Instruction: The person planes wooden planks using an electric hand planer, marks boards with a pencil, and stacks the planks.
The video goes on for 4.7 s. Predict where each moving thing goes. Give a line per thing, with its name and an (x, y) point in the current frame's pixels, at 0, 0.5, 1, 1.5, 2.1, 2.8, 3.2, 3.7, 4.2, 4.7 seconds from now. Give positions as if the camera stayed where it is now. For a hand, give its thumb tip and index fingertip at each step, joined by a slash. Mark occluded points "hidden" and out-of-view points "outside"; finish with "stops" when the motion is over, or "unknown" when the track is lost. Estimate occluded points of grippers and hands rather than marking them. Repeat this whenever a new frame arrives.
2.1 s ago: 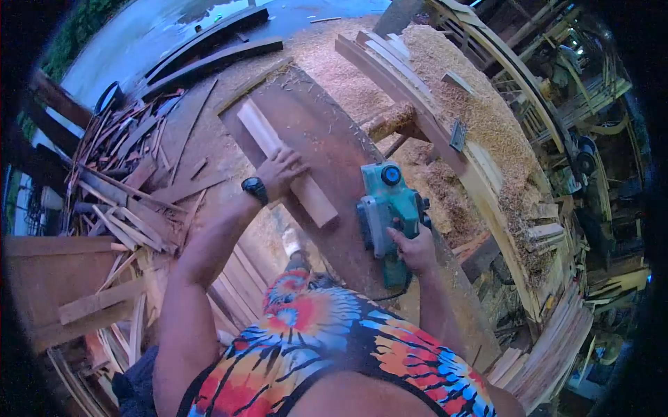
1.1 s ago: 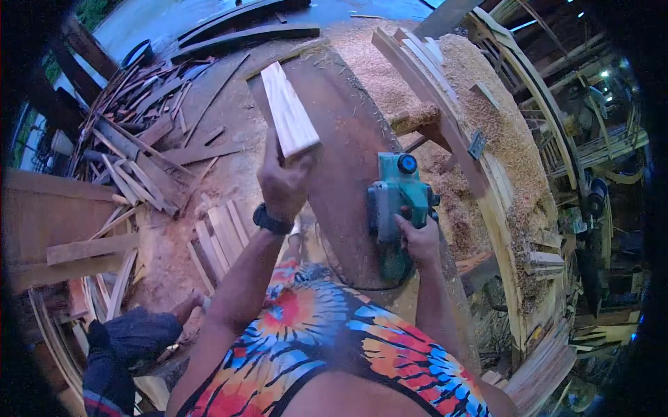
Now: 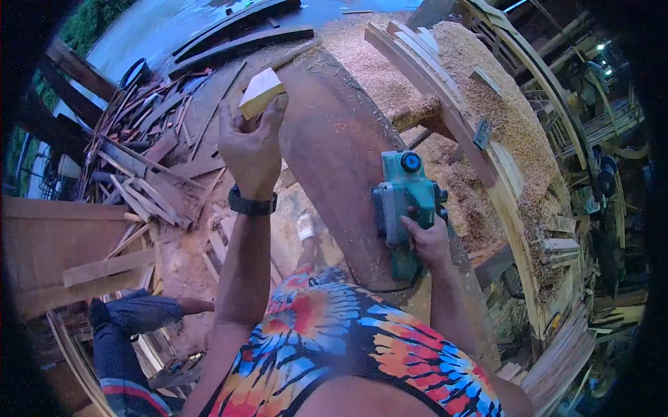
teal electric hand planer: (408, 206) (408, 208) (408, 207) (406, 206) (405, 206) (405, 205) (404, 207) (404, 206) (344, 217) (327, 196)
short pale wooden plank: (261, 92) (260, 92) (270, 89) (284, 81) (292, 75) (287, 77) (287, 90) (303, 137) stops
left hand: (280, 102)/(224, 101) (282, 100)/(226, 99) (285, 98)/(228, 101) (296, 92)/(256, 89) (303, 85)/(251, 84) (293, 85)/(236, 87) (301, 107)/(253, 96) (329, 203)/(309, 175) (260, 147)/(254, 139) (270, 204)/(269, 209)
right hand: (404, 220)/(411, 213) (404, 220)/(410, 213) (405, 218)/(411, 211) (405, 218)/(411, 212) (407, 217)/(412, 210) (406, 219)/(411, 212) (405, 218)/(410, 211) (406, 218)/(411, 216) (348, 242)/(358, 225) (326, 230)/(339, 222)

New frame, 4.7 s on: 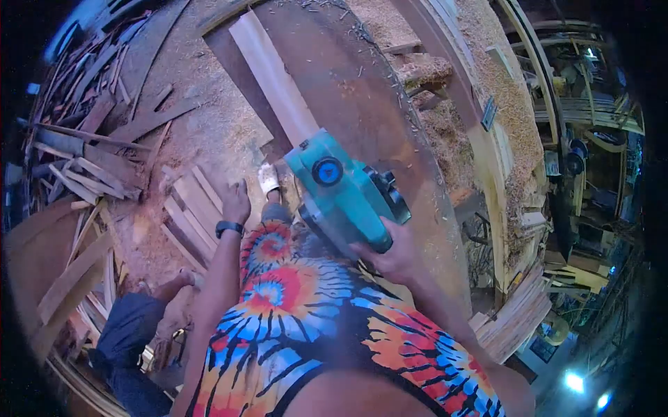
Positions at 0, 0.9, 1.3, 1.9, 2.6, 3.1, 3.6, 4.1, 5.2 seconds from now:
teal electric hand planer: (348, 198) (316, 142) (280, 85) (369, 159) (433, 220) (437, 220) (436, 220) (434, 232) (348, 207)
short pale wooden plank: (278, 85) (278, 85) (278, 85) (278, 85) (263, 56) (241, 35) (238, 36) (279, 79) (285, 97)
left hand: (245, 180)/(242, 183) (240, 175)/(240, 191) (232, 168)/(234, 181) (307, 193)/(275, 155) (351, 187)/(311, 146) (371, 139)/(318, 109) (355, 132)/(315, 103) (335, 183)/(317, 154) (258, 43)/(248, 19)
right hand: (353, 245)/(363, 229) (330, 186)/(343, 172) (286, 110)/(293, 89) (383, 187)/(391, 158) (435, 235)/(441, 223) (437, 235)/(441, 227) (435, 239)/(440, 228) (434, 247)/(436, 238) (357, 253)/(366, 239)

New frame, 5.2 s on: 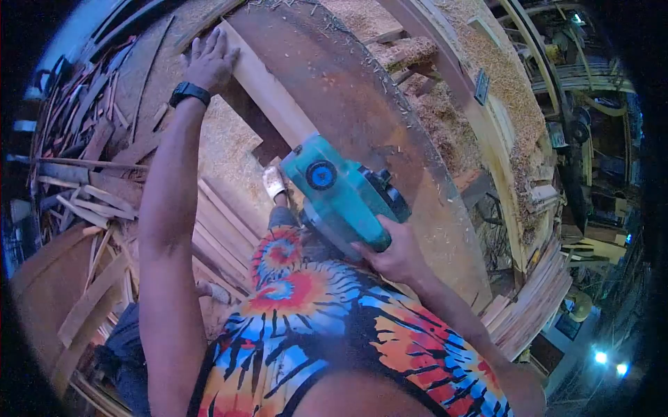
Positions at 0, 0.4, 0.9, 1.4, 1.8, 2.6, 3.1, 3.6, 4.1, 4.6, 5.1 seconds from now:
teal electric hand planer: (342, 198) (334, 186) (315, 155) (280, 105) (255, 73) (209, 17) (410, 194) (424, 236) (377, 233) (323, 171) (207, 47)
short pale wooden plank: (277, 100) (270, 97) (243, 84) (243, 84) (243, 84) (243, 84) (278, 102) (263, 94) (262, 91) (246, 67) (172, 3)
left hand: (236, 51)/(223, 31) (234, 53)/(223, 31) (177, 94)/(165, 88) (232, 190)/(234, 202) (222, 170)/(222, 180) (187, 131)/(189, 134) (293, 91)/(240, 78) (265, 88)/(253, 82) (252, 63)/(230, 62) (222, 30)/(205, 35) (140, 68)/(151, 85)
right hand: (356, 245)/(365, 229) (347, 232)/(359, 222) (323, 200)/(338, 190) (288, 152)/(303, 145) (255, 110)/(272, 103) (197, 36)/(215, 24) (420, 235)/(429, 212) (429, 272)/(437, 253) (388, 276)/(397, 251) (338, 225)/(353, 207) (204, 61)/(224, 48)

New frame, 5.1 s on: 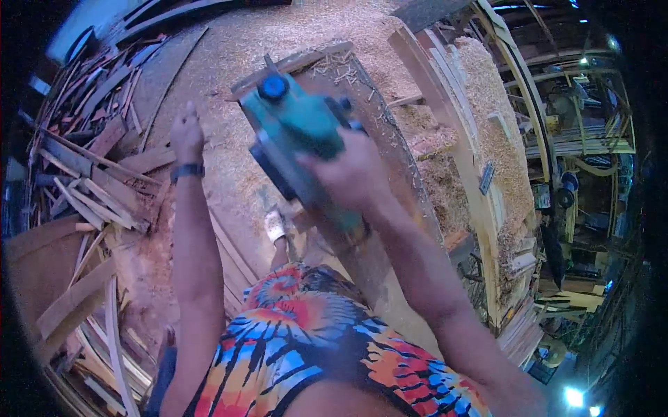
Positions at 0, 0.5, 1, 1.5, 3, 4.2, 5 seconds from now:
teal electric hand planer: (300, 138) (299, 124) (367, 275) (305, 147) (312, 173) (397, 196) (380, 176)
short pale wooden plank: (269, 65) (296, 105) (322, 146) (284, 77) (284, 77) (330, 173) (468, 336)
left hand: (191, 101)/(198, 121) (210, 112)/(205, 123) (279, 85)/(269, 77) (193, 108)/(200, 107) (201, 159)/(216, 161) (325, 160)/(300, 148) (424, 273)/(423, 261)
right hand: (299, 156)/(313, 143) (292, 145)/(303, 119) (387, 317)/(396, 310) (308, 173)/(316, 150) (324, 217)/(332, 193) (416, 227)/(420, 216) (425, 355)/(428, 332)

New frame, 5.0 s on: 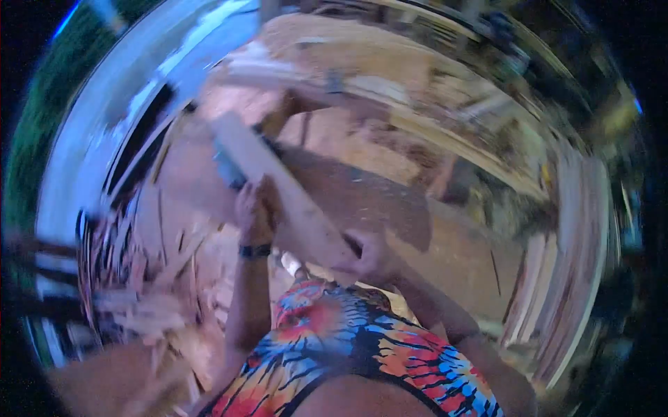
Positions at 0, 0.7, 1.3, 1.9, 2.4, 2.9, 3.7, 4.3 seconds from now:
short pale wooden plank: (287, 198) (502, 278) (486, 271) (477, 267) (471, 265) (495, 280) (547, 348) (540, 306)
dark pencil: (495, 271) (495, 271) (491, 262) (492, 254) (476, 259) (481, 283) (502, 337) (520, 299)
left hand: (253, 186)/(258, 180) (438, 245)/(437, 244) (428, 265)/(427, 240) (416, 267)/(426, 237) (417, 265)/(430, 234) (433, 263)/(443, 240) (504, 277)/(512, 268) (478, 279)/(483, 271)
right hand: (332, 269)/(330, 242) (421, 268)/(422, 258) (489, 266)/(488, 271) (485, 231)/(476, 231) (463, 235)/(457, 235) (476, 272)/(474, 269) (506, 316)/(504, 311) (524, 286)/(521, 279)

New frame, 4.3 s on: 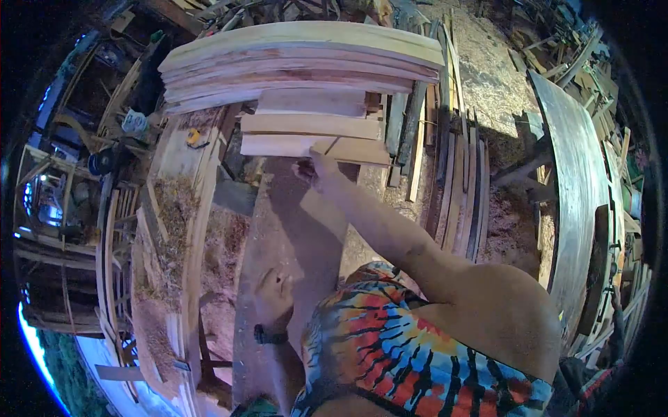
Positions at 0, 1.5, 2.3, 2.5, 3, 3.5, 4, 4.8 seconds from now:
short pale wooden plank: (313, 149) (405, 50) (331, 143) (324, 142) (327, 142) (331, 134) (329, 137) (318, 135)
dark pencil: (328, 149) (415, 217) (395, 155) (390, 156) (389, 155) (334, 183) stops
left hand: (286, 278)/(279, 268) (456, 254)/(452, 241) (237, 136)/(241, 133) (235, 140)/(242, 134) (233, 140)/(243, 135) (238, 132)/(246, 127) (233, 136)/(238, 132) (229, 143)/(232, 139)
right hand: (310, 148)/(302, 155) (400, 232)/(418, 204) (372, 171)/(391, 148) (372, 167)/(388, 148) (371, 177)/(388, 148) (373, 171)/(383, 135) (372, 177)/(381, 144) (371, 175)/(379, 145)

